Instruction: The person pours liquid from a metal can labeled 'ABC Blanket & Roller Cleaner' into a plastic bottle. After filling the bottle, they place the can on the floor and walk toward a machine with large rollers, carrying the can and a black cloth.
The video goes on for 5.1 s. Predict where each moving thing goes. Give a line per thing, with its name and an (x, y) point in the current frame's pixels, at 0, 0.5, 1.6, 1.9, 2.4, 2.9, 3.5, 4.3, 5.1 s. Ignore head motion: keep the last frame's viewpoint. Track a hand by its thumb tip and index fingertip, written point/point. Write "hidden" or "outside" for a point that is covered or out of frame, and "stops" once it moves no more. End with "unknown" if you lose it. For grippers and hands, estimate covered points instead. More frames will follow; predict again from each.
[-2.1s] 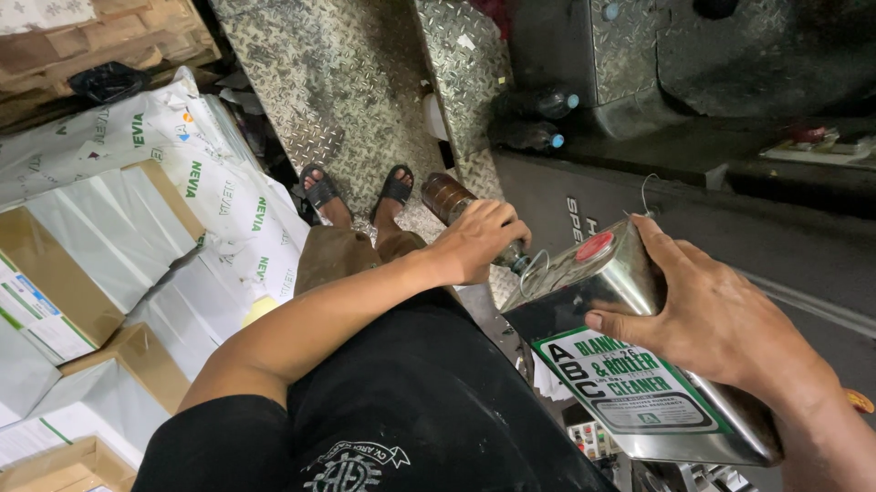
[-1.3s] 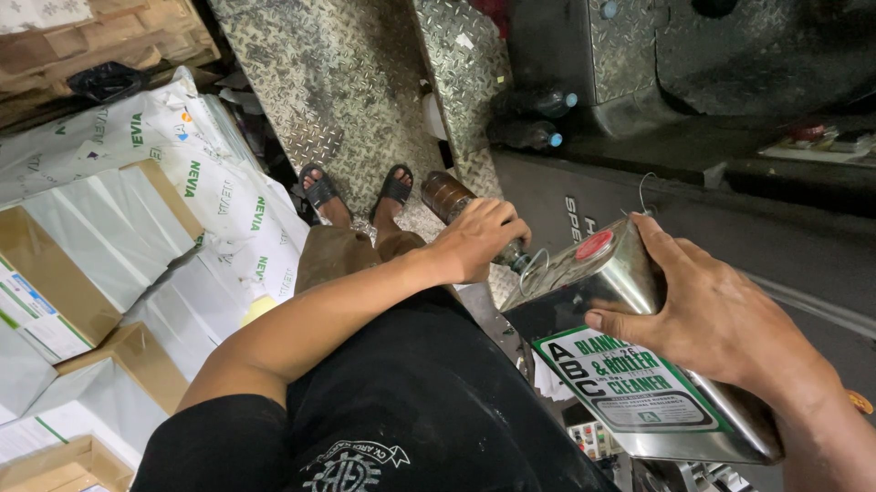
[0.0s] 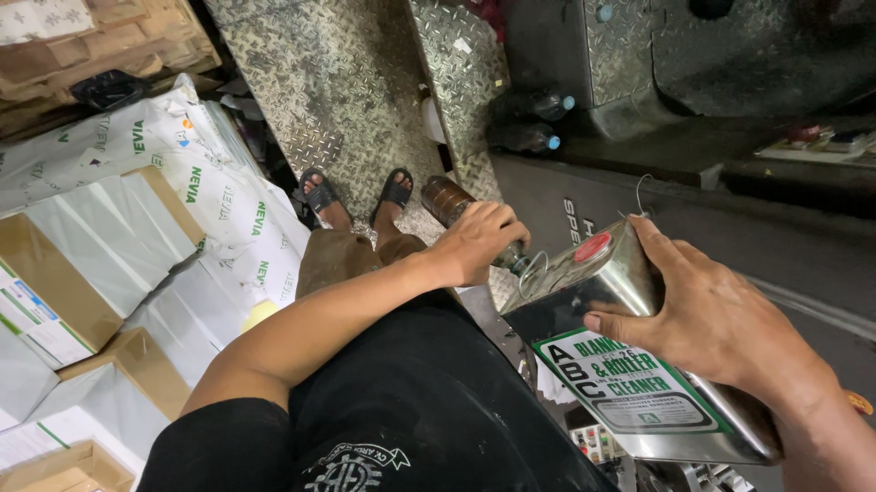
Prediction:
metal can of ABC cleaner: (635, 347) (635, 347) (636, 350) (633, 351) (650, 364) (651, 358) (648, 354) (645, 342) (646, 337)
left hand: (484, 254)/(521, 244) (485, 254)/(522, 242) (484, 255)/(521, 239) (487, 263)/(520, 239) (488, 259)/(520, 236) (478, 251)/(517, 229) stops
right hand: (588, 327)/(657, 228) (589, 325)/(657, 226) (587, 322)/(652, 222) (588, 322)/(646, 215) (591, 325)/(649, 215) (589, 320)/(648, 208) (583, 314)/(639, 203) (580, 306)/(639, 198) (581, 307)/(642, 200)

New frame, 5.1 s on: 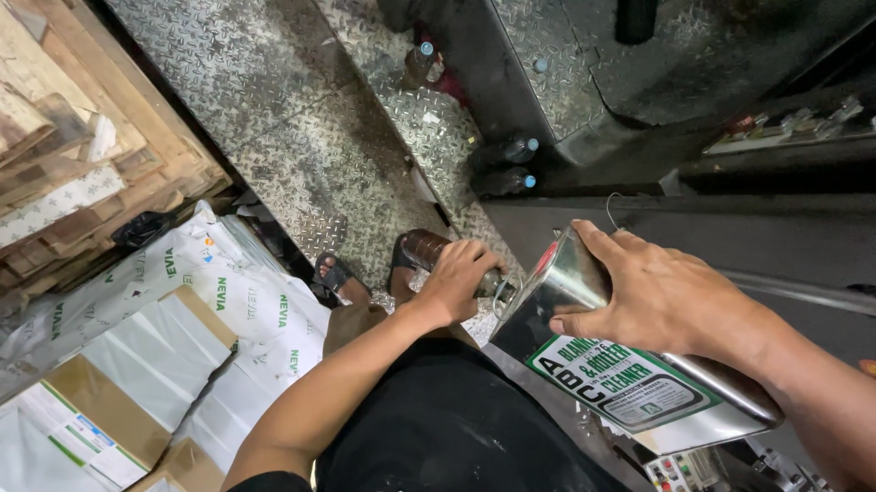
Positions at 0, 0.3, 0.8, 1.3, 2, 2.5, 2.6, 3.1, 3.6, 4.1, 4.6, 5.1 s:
metal can of ABC cleaner: (627, 347) (627, 345) (618, 340) (612, 339) (615, 341) (603, 335) (601, 336) (604, 339) (580, 310) (572, 234) (653, 50) (645, 40)
brownish plastic bottle: (453, 265) (454, 265) (452, 262) (451, 262) (445, 254) (447, 252) (448, 254) (448, 256) (431, 242) (437, 151) (412, 34) outside
left hand: (473, 293)/(501, 268) (472, 291)/(500, 269) (470, 292)/(501, 268) (473, 293)/(502, 267) (465, 287)/(493, 255) (467, 282)/(498, 258) (469, 282)/(498, 260) (469, 281)/(499, 260) (455, 267)/(475, 234) (450, 172)/(452, 132) (439, 53)/(432, 7) (411, 15)/outside
right hand: (556, 332)/(593, 223) (556, 333)/(597, 226) (554, 332)/(596, 225) (560, 332)/(600, 224) (569, 333)/(616, 221) (576, 343)/(614, 219) (576, 342)/(612, 215) (566, 335)/(607, 211) (576, 329)/(608, 197) (560, 269)/(640, 207) (609, 83)/(690, 92) (598, 75)/(656, 100)

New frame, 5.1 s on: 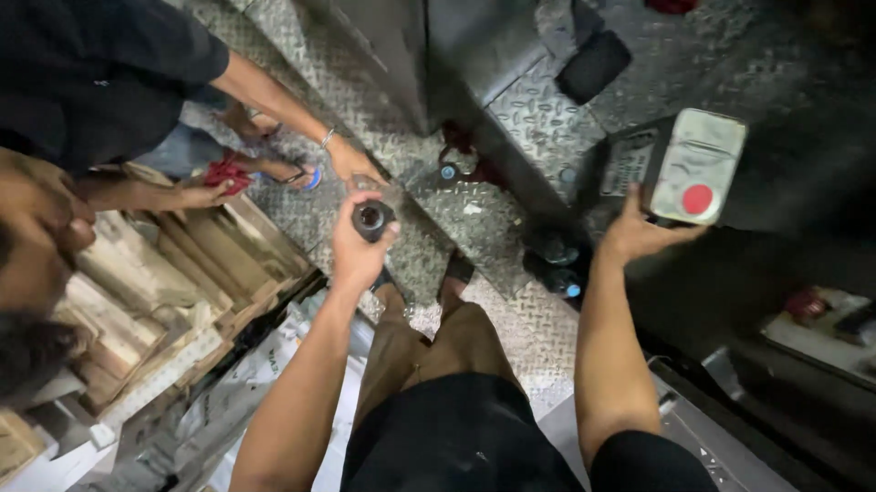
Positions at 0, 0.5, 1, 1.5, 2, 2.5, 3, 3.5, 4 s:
brownish plastic bottle: (371, 217) (382, 226) (386, 210) (361, 195) (349, 175) hidden hidden hidden hidden
small blue bottle cap: (567, 176) (498, 186) (393, 202) (369, 183) (348, 165) hidden hidden hidden hidden
black sponge-like cloth: (593, 67) (593, 67) (593, 67) (593, 67) (593, 67) (593, 67) (593, 67) (601, 65) (658, 64)
left hand: (396, 227)/(377, 200) (402, 235)/(388, 208) (401, 219)/(388, 185) (371, 202)/(373, 173) (370, 212)/(302, 173) (390, 274)/(364, 235) (417, 270)/(401, 236) unknown
right hand: (630, 189)/(706, 217) (554, 195)/(567, 162) (400, 212)/(390, 183) (357, 208)/(384, 187) (548, 210)/(582, 213) (609, 188)/(678, 214) (531, 191)/(544, 192) (555, 71)/(606, 74) (707, 80)/(660, 33)

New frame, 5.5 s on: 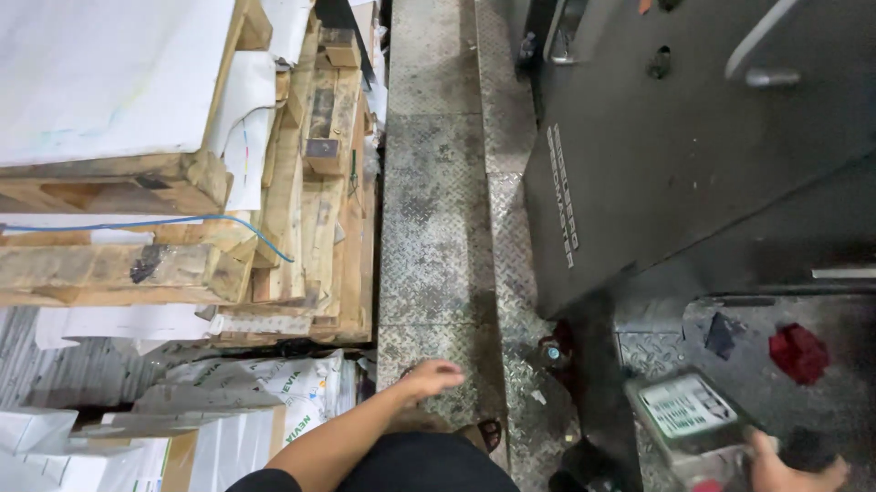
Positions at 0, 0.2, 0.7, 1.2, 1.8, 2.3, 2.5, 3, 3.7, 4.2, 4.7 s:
metal can of ABC cleaner: (691, 429) (626, 398) (497, 313) (462, 181) (470, 102) (471, 125) (460, 131) (415, 76) outside outside outside
black sponge-like cloth: (808, 450) (739, 440) (581, 335) (503, 257) (493, 207) (507, 216) (499, 215) (465, 126) (468, 8) outside outside
left hand: (463, 378)/(462, 371) (509, 372)/(505, 383) (487, 318)/(490, 313) (459, 199)/(422, 181) (469, 124)/(423, 92) (468, 145)/(431, 121) (458, 145)/(417, 124) (408, 84)/(393, 89) outside outside outside
right hand: (744, 437)/(810, 458) (701, 427)/(736, 430) (556, 330)/(580, 321) (534, 249)/(504, 242) (520, 190)/(493, 187) (528, 193)/(502, 190) (516, 188)/(492, 188) (492, 113)/(463, 122) (488, 16)/(462, 22) outside outside

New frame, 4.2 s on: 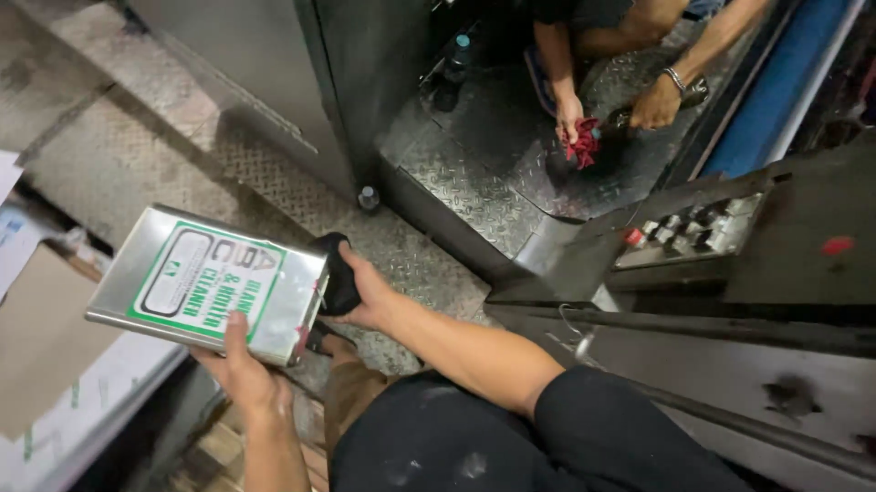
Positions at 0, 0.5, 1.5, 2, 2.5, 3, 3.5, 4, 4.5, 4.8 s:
metal can of ABC cleaner: (212, 287) (58, 156) outside outside outside outside outside outside outside outside
black sponge-like cloth: (335, 275) (224, 199) (126, 134) (86, 50) outside outside outside outside outside outside
left hand: (242, 313)/(198, 307) (63, 183)/(22, 164) outside outside outside outside outside outside outside outside
right hand: (343, 240)/(308, 261) (227, 165)/(198, 177) (128, 92)/(95, 102) outside/(57, 3) outside outside outside outside outside outside

